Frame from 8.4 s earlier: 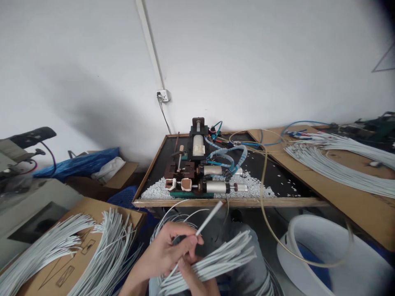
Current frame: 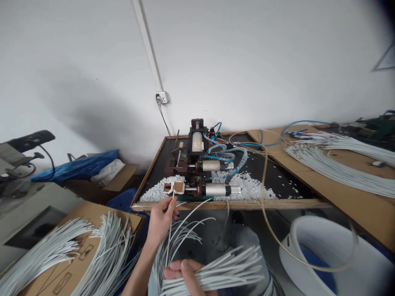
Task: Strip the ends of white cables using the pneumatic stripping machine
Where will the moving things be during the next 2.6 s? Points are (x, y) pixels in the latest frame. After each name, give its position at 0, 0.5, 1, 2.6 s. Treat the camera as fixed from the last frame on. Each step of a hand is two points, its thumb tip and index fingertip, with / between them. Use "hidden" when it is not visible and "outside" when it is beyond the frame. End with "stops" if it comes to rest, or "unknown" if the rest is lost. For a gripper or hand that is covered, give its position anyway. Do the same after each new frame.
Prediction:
bundle of white cables: hidden (209, 276) (217, 271) (211, 270)
left hand: (177, 198)/(178, 201) (193, 237)/(200, 230) (205, 262)/(201, 271) (162, 204)/(163, 206)

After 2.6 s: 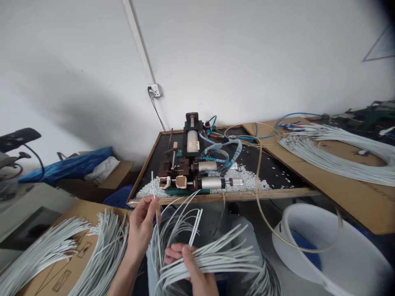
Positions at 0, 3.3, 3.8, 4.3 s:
single white cable: (156, 212) (166, 207) hidden hidden
left hand: (157, 199)/(159, 202) (169, 198)/(170, 202) (185, 226)/(190, 222) (188, 232)/(189, 247)

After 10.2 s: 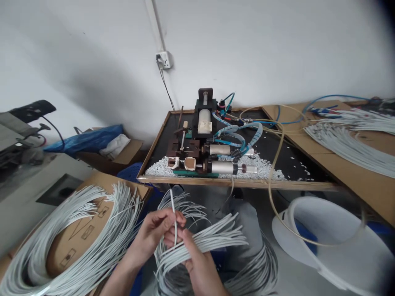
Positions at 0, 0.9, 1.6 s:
bundle of white cables: (199, 244) (209, 245) (210, 240)
single white cable: (175, 222) (175, 183) (179, 178)
left hand: (176, 212)/(180, 221) (177, 179)/(181, 186) (181, 174)/(184, 186)
right hand: (186, 228)/(174, 228) (208, 223)/(201, 237) (209, 217)/(198, 234)

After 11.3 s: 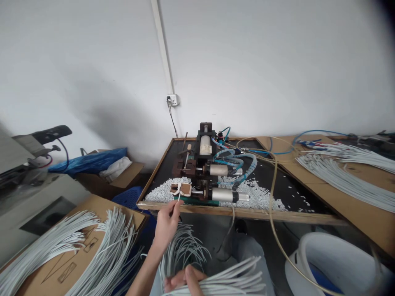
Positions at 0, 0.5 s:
left hand: (180, 203)/(184, 203) (208, 268)/(209, 281)

